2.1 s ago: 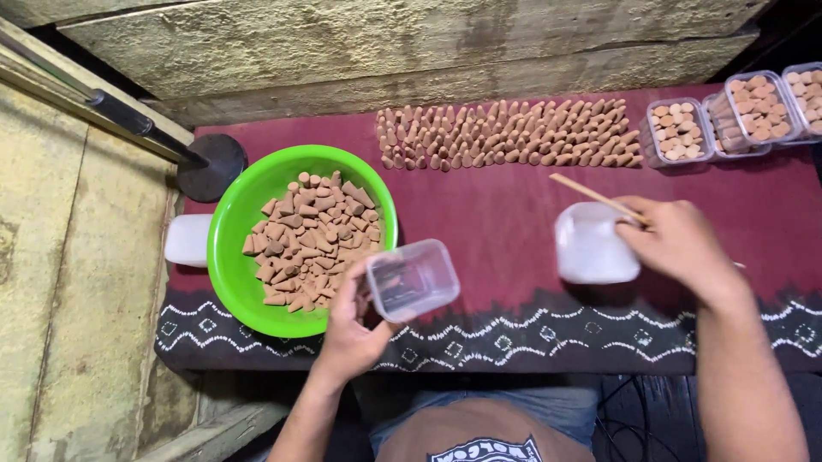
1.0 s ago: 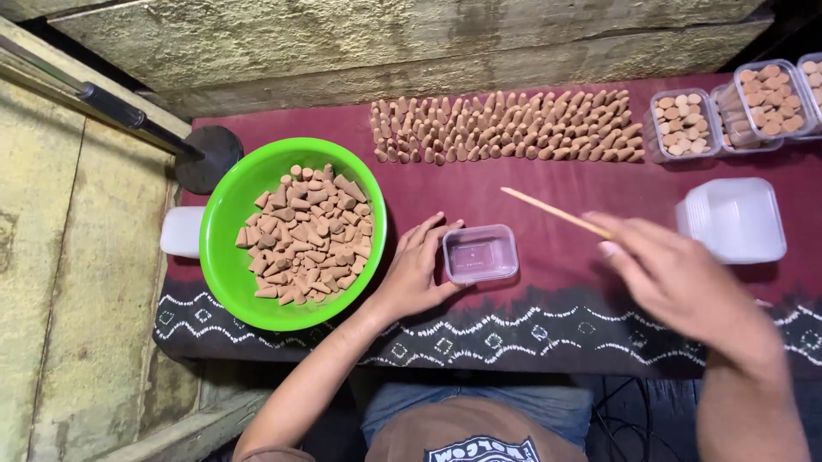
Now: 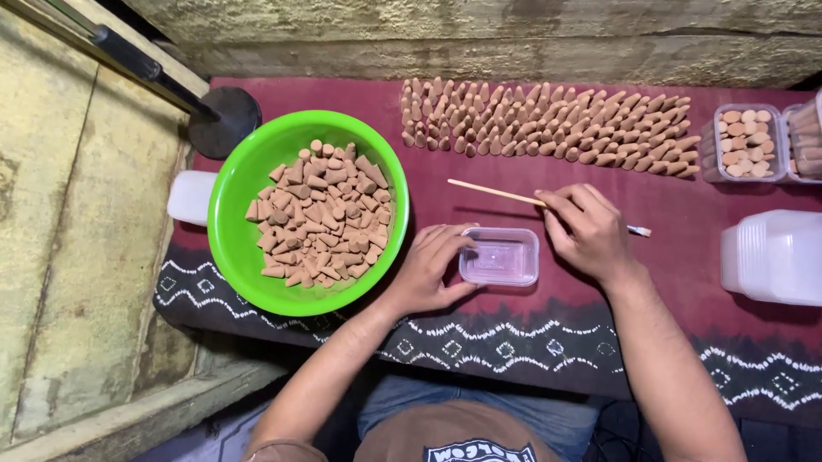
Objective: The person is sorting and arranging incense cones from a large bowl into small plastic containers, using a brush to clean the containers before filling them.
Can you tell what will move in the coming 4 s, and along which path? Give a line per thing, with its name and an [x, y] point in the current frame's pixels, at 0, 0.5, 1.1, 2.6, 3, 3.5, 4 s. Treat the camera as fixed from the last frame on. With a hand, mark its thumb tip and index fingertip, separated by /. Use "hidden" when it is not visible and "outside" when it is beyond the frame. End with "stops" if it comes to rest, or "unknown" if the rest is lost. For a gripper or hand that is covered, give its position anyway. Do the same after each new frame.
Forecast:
small clear plastic container: [498, 257] [494, 251] [486, 248] [477, 208] [470, 208] [467, 212] [462, 211]
long wooden paintbrush: [550, 205] [561, 209] [586, 235] [585, 254] [565, 264] [573, 275] [576, 273]
left hand: [481, 287]/[477, 244] [478, 279]/[465, 264] [464, 270]/[455, 265] [443, 172]/[477, 156] [439, 169]/[474, 157] [447, 174]/[476, 165] [443, 177]/[470, 167]
right hand: [548, 207]/[538, 200] [570, 206]/[561, 201] [570, 224]/[576, 214] [552, 236]/[555, 236] [535, 250]/[529, 239] [526, 261]/[522, 252] [538, 266]/[534, 254]

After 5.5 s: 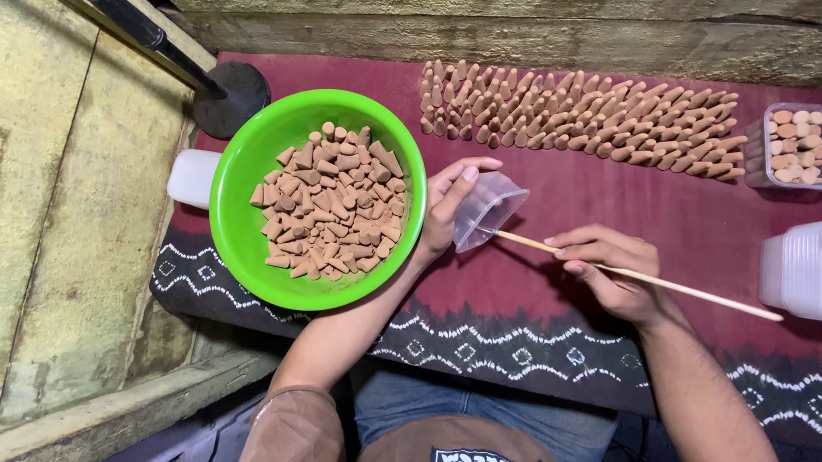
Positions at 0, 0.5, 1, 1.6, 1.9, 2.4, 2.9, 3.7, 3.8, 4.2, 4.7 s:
small clear plastic container: [487, 210] [486, 209] [488, 210] [489, 206] [491, 211] [493, 214] [495, 207] [490, 208] [488, 208] [471, 216] [475, 233]
long wooden paintbrush: [619, 271] [623, 268] [635, 256] [633, 257] [604, 256] [617, 275] [622, 278] [656, 266] [649, 264] [629, 269] [652, 262]
left hand: [473, 169]/[499, 164] [466, 170]/[493, 161] [468, 171]/[495, 161] [460, 163]/[496, 159] [455, 162]/[504, 162] [469, 163]/[514, 163] [477, 177]/[500, 162] [472, 174]/[498, 163] [472, 169]/[501, 156] [468, 174]/[493, 164] [461, 189]/[489, 187]
right hand: [566, 264]/[560, 261] [568, 259]/[558, 255] [580, 247]/[569, 242] [602, 241]/[591, 235] [575, 242]/[571, 236] [570, 260]/[558, 258] [563, 269]/[561, 257] [606, 257]/[583, 253] [595, 252]/[579, 238] [582, 258]/[565, 248] [599, 259]/[578, 259]

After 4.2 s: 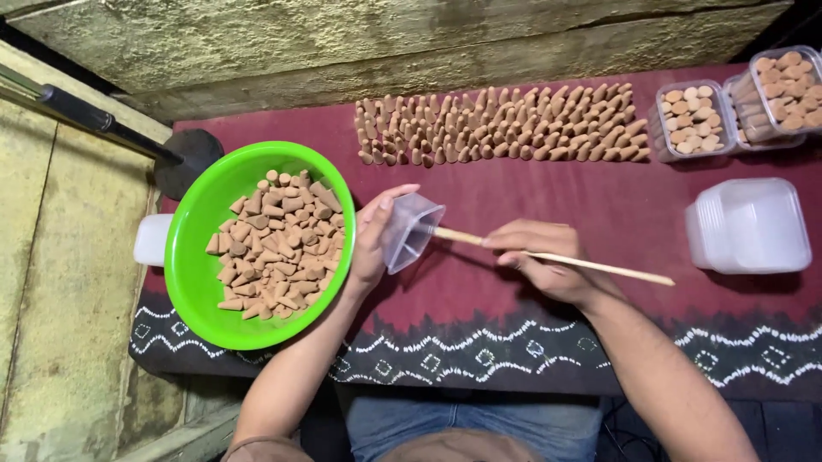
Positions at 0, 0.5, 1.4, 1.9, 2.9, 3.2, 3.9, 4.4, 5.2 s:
small clear plastic container: [411, 232] [421, 246] [424, 260] [447, 273] [453, 295] stops
long wooden paintbrush: [539, 255] [560, 244] [580, 198] [570, 198] [565, 199] [491, 243] [325, 187] [272, 219] [280, 213]
left hand: [392, 196]/[418, 182] [391, 209]/[422, 202] [413, 235]/[428, 212] [457, 269]/[455, 233] [428, 283]/[433, 262] [445, 288]/[444, 252] [308, 189]/[317, 188] [267, 204]/[269, 199] [297, 227]/[282, 212]
right hand: [497, 253]/[484, 247] [514, 251]/[501, 255] [568, 185]/[567, 228] [551, 187]/[551, 229] [527, 211]/[538, 234] [489, 270]/[467, 245] [483, 284]/[468, 256] [484, 245]/[476, 234] [468, 271]/[455, 251]

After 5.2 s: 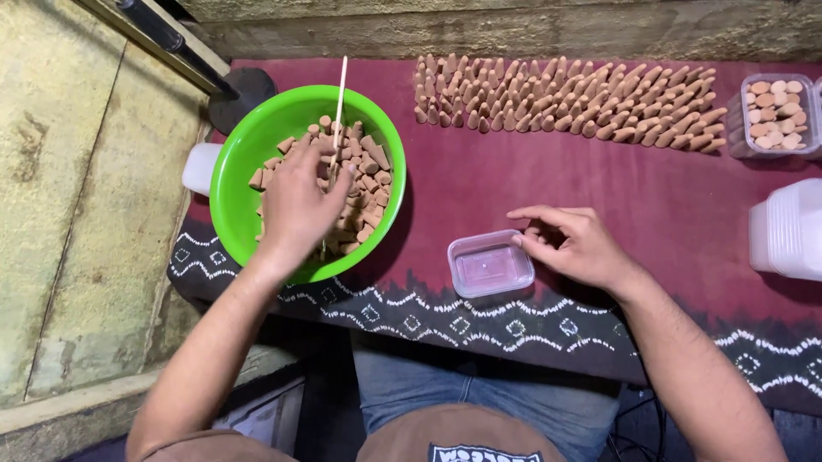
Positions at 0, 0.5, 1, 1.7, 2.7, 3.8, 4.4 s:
small clear plastic container: [491, 264] [517, 245] [529, 240] [545, 247] stops
left hand: [355, 167]/[342, 152] [510, 285]/[514, 219] [525, 275]/[540, 206] [519, 227]/[529, 206] [511, 218]/[518, 206] [508, 215]/[515, 207] [502, 206]/[510, 198]
right hand: [518, 238]/[508, 216] [545, 214]/[539, 206] [561, 217]/[556, 206] [569, 210]/[571, 210] [653, 89]/[664, 76] [573, 232]/[571, 224] [605, 92]/[608, 78]

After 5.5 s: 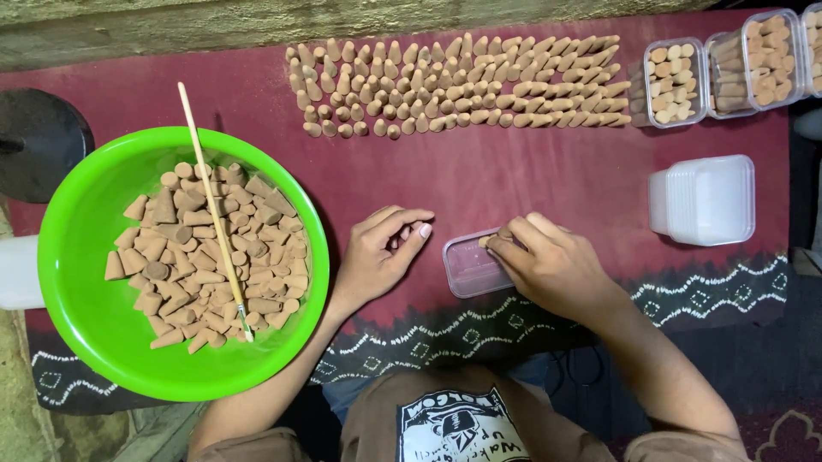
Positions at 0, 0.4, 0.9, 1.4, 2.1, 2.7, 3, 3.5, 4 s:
brown incense cone: hidden hidden [478, 72] [470, 251] [474, 244] stops
right hand: [501, 245]/[498, 247] [503, 96]/[501, 83] [490, 69]/[487, 55] [486, 260]/[486, 254] [517, 85]/[512, 73] [497, 67]/[505, 53] [512, 62]/[506, 50] [496, 267]/[479, 264] [468, 263]/[463, 258]

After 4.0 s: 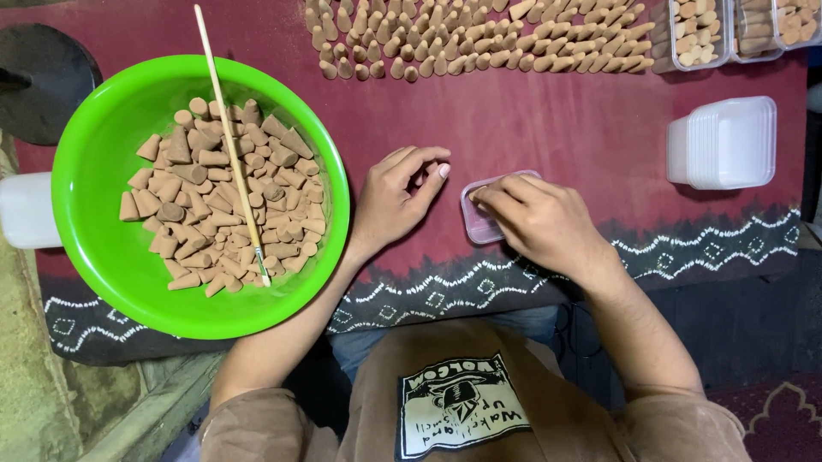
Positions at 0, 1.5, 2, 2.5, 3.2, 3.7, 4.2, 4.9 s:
left hand: [445, 167]/[451, 154] [432, 153]/[435, 145] [420, 143]/[423, 139] [422, 145]/[425, 141] [441, 159]/[446, 152] [461, 191]/[468, 182] [475, 199]/[482, 186] [337, 18]/outside
right hand: [489, 204]/[483, 199] [515, 14]/[513, 2] outside outside [555, 208]/[531, 193] [531, 212]/[512, 201] [519, 215]/[513, 213] [559, 117]/[553, 113]

